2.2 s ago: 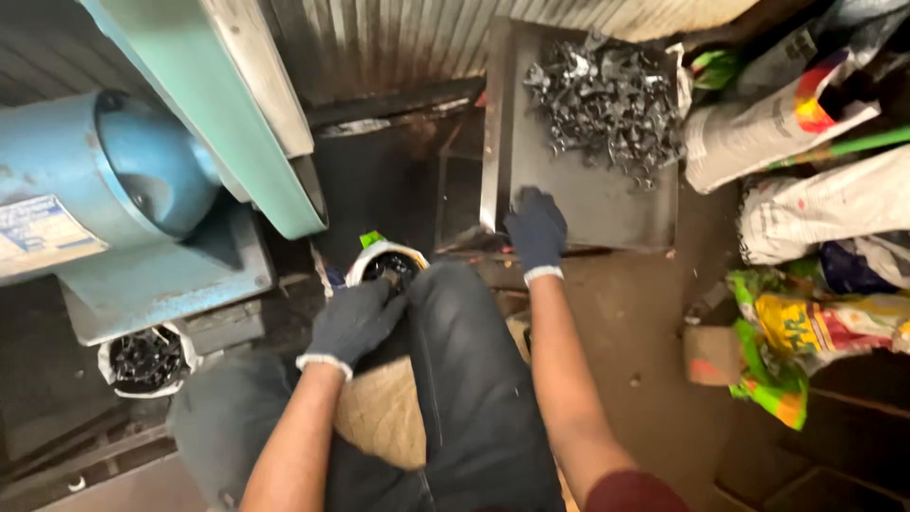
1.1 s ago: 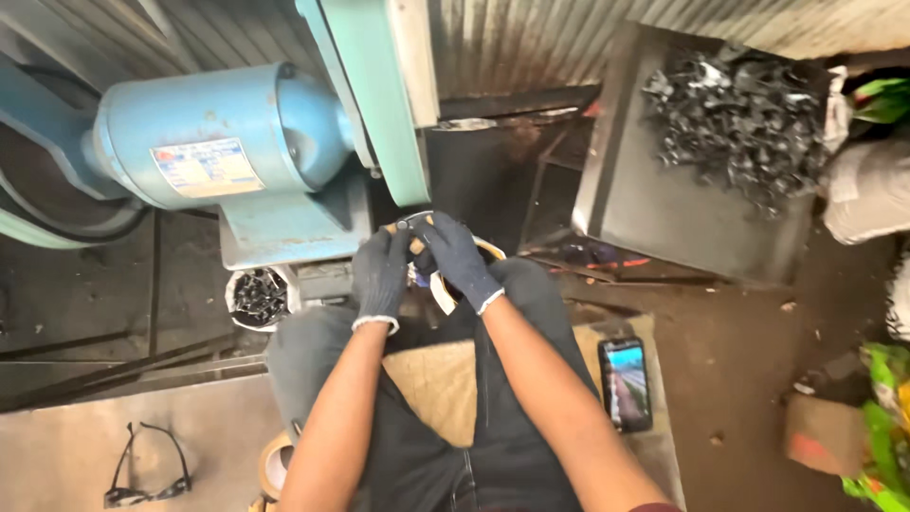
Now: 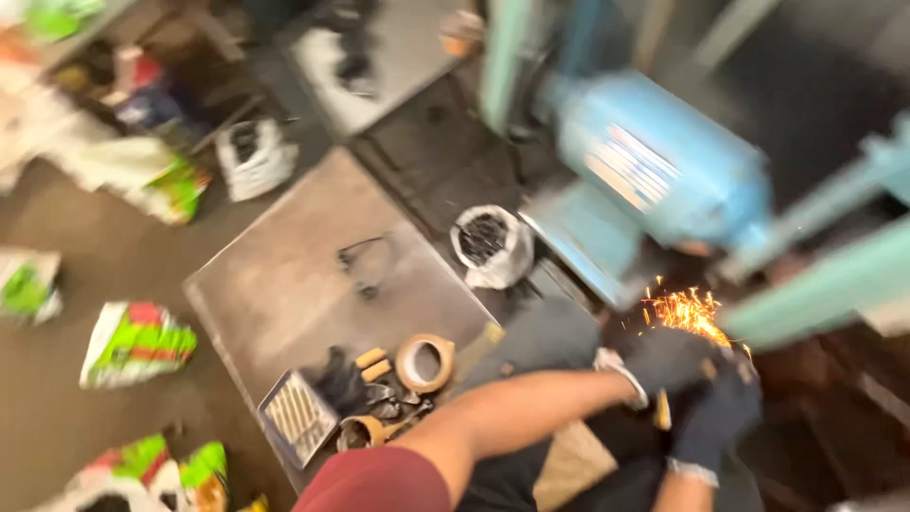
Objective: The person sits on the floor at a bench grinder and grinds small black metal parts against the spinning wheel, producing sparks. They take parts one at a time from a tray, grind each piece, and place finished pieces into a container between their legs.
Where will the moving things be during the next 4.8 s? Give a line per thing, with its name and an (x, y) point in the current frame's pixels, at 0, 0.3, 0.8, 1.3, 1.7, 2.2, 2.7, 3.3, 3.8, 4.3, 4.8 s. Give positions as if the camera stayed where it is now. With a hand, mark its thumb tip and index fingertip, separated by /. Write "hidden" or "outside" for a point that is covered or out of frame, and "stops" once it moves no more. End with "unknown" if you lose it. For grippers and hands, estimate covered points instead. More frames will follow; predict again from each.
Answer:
small black forked metal part: (731, 358) (751, 377) (714, 356) (714, 361) (719, 371) (693, 364) (700, 349) (714, 359) (662, 378) (681, 364) (706, 371)
left hand: (720, 376)/(717, 363) (739, 379)/(731, 370) (711, 361)/(699, 360) (709, 358)/(688, 364) (696, 374)/(690, 364) (682, 355)/(666, 356) (695, 345)/(676, 343) (718, 367)/(698, 369) (672, 377)/(652, 368) (671, 359)/(666, 361) (687, 368)/(679, 371)
right hand: (724, 361)/(724, 344) (734, 368)/(733, 355) (720, 378)/(717, 376) (712, 378)/(701, 375) (719, 380)/(706, 377) (697, 379)/(694, 376) (709, 359)/(699, 361) (740, 374)/(728, 371) (632, 393)/(657, 387) (673, 368)/(673, 352) (687, 386)/(698, 356)

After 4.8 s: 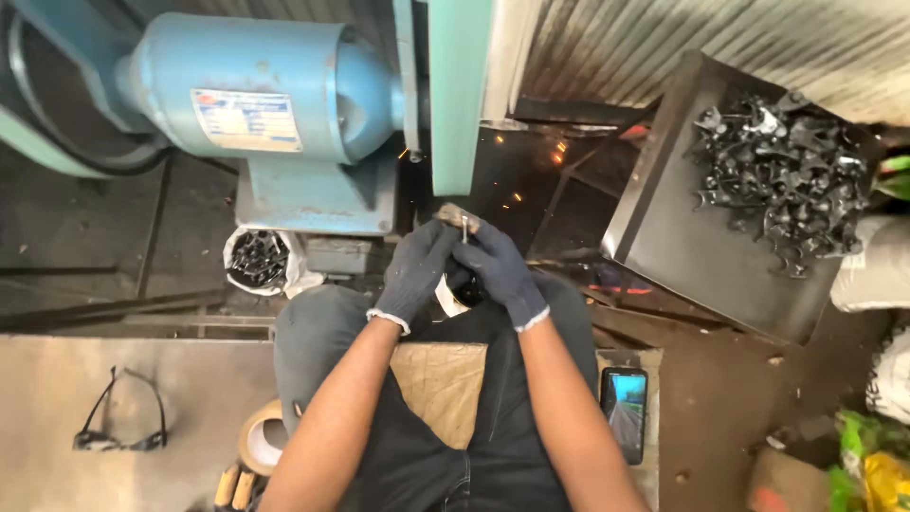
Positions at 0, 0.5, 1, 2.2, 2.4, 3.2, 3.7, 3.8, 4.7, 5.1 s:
small black forked metal part: (464, 228) (454, 209) (451, 213) (471, 213) hidden hidden hidden hidden hidden hidden
small black forked metal part: hidden hidden hidden hidden hidden (667, 257) (620, 243) (528, 270) (445, 223) (453, 216)
left hand: (450, 238)/(452, 242) (441, 209)/(439, 219) (439, 224)/(449, 227) (460, 237)/(469, 231) (464, 254)/(450, 254) (514, 351)/(519, 316) (521, 318)/(540, 297) (503, 307)/(513, 289) (434, 225)/(421, 235) (447, 218)/(446, 227)
right hand: (460, 252)/(450, 222) (448, 223)/(443, 202) (448, 230)/(442, 222) (494, 214)/(494, 197) (624, 206)/(630, 197) (684, 246)/(708, 238) (624, 251)/(636, 225) (553, 281)/(551, 256) (450, 229)/(448, 229) (468, 221)/(468, 222)

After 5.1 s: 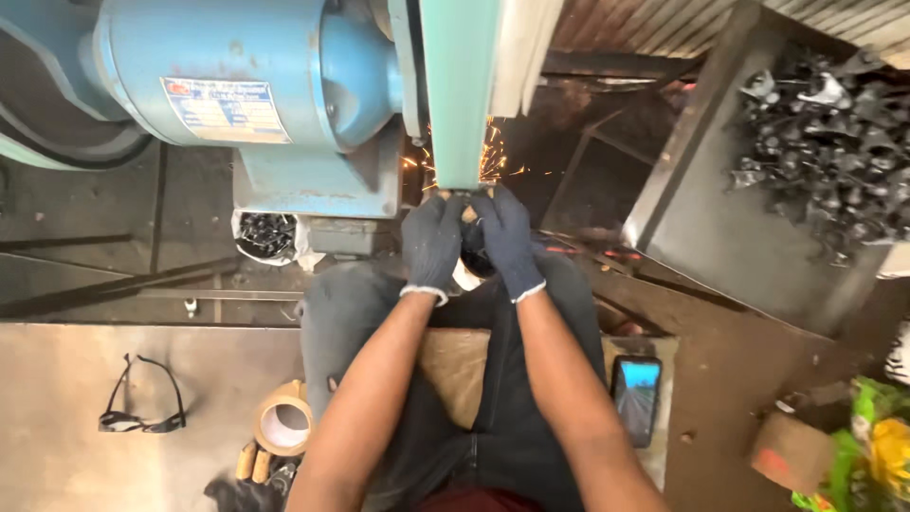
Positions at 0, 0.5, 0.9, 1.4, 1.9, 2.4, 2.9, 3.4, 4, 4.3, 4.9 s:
small black forked metal part: (462, 195) (484, 209) (500, 188) (475, 214) (464, 195) (477, 200) (459, 204) (479, 192) (492, 184) (473, 222) (463, 213)
left hand: (455, 199)/(455, 207) (471, 214)/(461, 199) (484, 194)/(475, 193) (472, 216)/(463, 208) (455, 200)/(451, 214) (464, 214)/(456, 209) (449, 206)/(443, 207) (469, 201)/(462, 204) (487, 190)/(480, 205) (467, 221)/(469, 228) (455, 214)/(455, 221)
right hand: (479, 200)/(478, 199) (486, 213)/(475, 206) (507, 197)/(496, 188) (482, 220)/(485, 220) (473, 207)/(475, 212) (481, 204)/(476, 204) (469, 209)/(468, 213) (492, 198)/(485, 200) (515, 182)/(505, 188) (476, 245)/(487, 202) (453, 218)/(446, 202)

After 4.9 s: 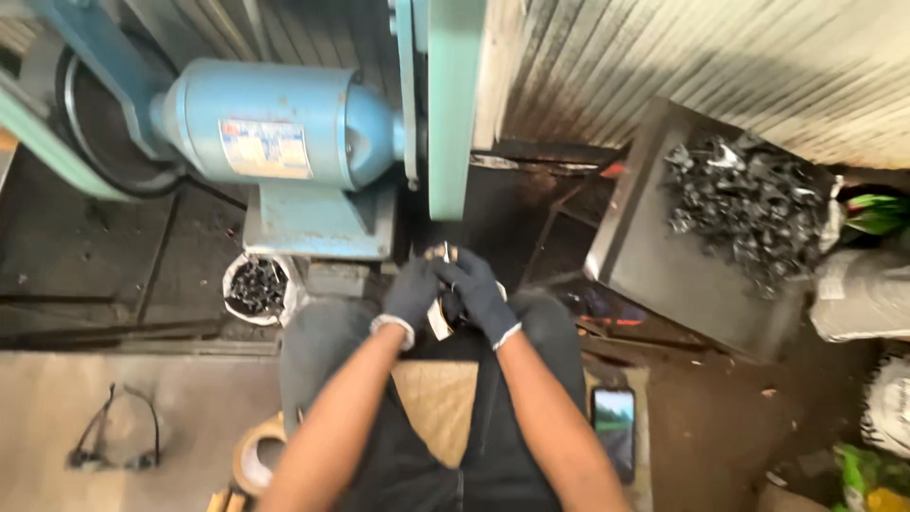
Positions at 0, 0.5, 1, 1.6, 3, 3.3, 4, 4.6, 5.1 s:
small black forked metal part: (446, 255) (461, 245) (450, 236) (446, 237) (469, 244) hidden hidden hidden hidden
small black forked metal part: (682, 220) (682, 220) (682, 220) (682, 220) (682, 220) (683, 214) (664, 253) (483, 301) (459, 253)
left hand: (439, 256)/(439, 265) (446, 258)/(452, 260) (436, 232)/(437, 249) (434, 248)/(442, 257) (461, 275)/(454, 257) (479, 314)/(468, 297) (511, 374)/(523, 346) (462, 305)/(464, 291) (450, 252)/(443, 228)
right hand: (438, 257)/(432, 246) (455, 263)/(444, 239) (441, 245)/(435, 231) (441, 247)/(435, 240) (498, 238)/(501, 223) (652, 236)/(665, 224) (645, 256)/(674, 248) (462, 315)/(491, 297) (462, 266)/(455, 257)

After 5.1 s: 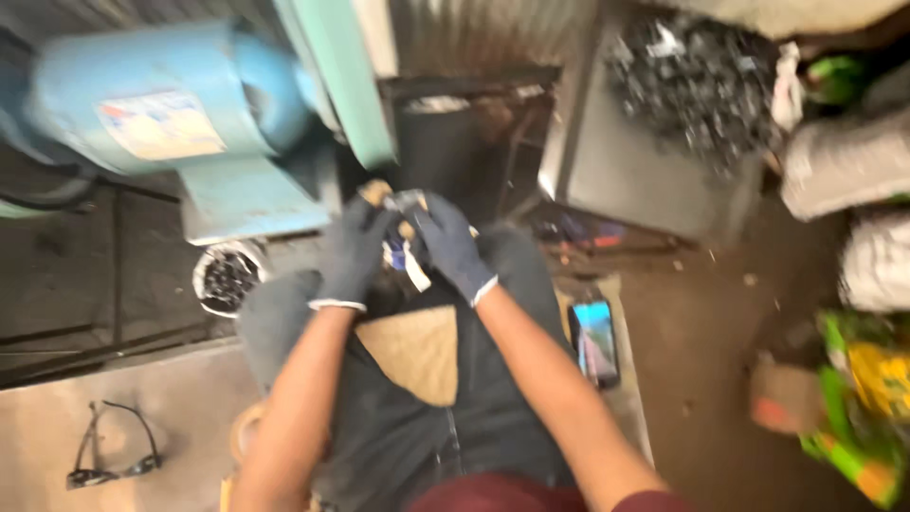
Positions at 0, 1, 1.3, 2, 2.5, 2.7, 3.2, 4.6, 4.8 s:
small black forked metal part: (404, 201) (391, 185) (433, 186) (427, 177) (393, 177) (385, 179) (405, 173) (402, 178) (416, 175)
left hand: (396, 202)/(384, 179) (393, 197)/(392, 217) (421, 197)/(422, 205) (419, 189)/(411, 195) (393, 190)/(395, 190) (382, 190)/(386, 207) (405, 184)/(399, 194) (404, 190)/(403, 209) (415, 182)/(415, 199)
right hand: (416, 214)/(408, 208) (410, 189)/(408, 191) (447, 206)/(445, 195) (441, 191)/(441, 175) (411, 192)/(412, 192) (403, 186)/(399, 192) (419, 188)/(418, 189) (418, 174)/(412, 178) (430, 172)/(429, 176)

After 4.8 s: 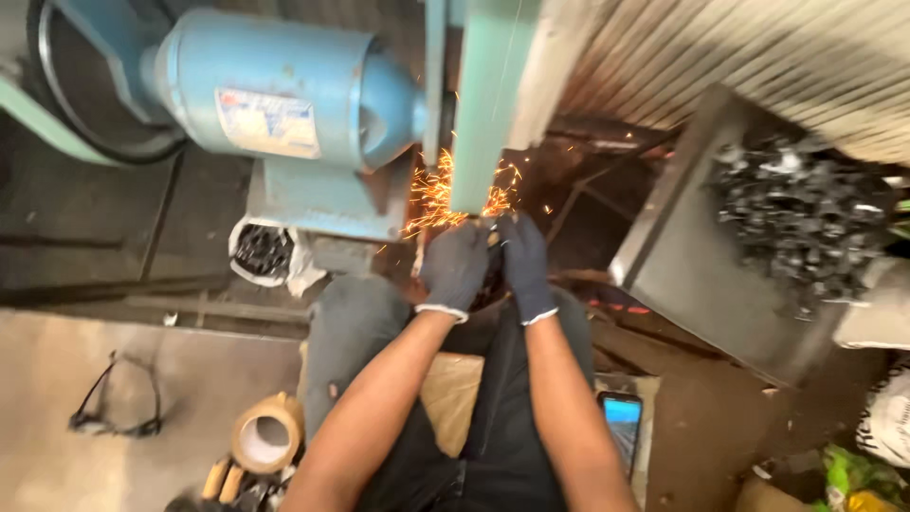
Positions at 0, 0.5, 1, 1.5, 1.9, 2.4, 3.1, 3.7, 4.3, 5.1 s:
small black forked metal part: (492, 223) (474, 272) (460, 237) (475, 238) (466, 221) (466, 239) (481, 244) (491, 211) hidden hidden
small black forked metal part: hidden hidden hidden hidden hidden hidden hidden hidden (751, 157) (677, 281)
left hand: (486, 224)/(478, 238) (461, 267)/(454, 261) (450, 240)/(453, 250) (459, 252)/(453, 255) (454, 221)/(454, 226) (454, 241)/(459, 246) (475, 257)/(466, 264) (480, 242)/(494, 233) (512, 337)/(516, 321) (515, 344)/(514, 306)
right hand: (505, 220)/(501, 222) (465, 287)/(482, 239) (453, 246)/(443, 231) (469, 264)/(463, 228) (455, 227)/(447, 212) (457, 255)/(452, 234) (489, 242)/(491, 230) (505, 210)/(505, 195) (701, 166)/(717, 151) (670, 273)/(700, 268)

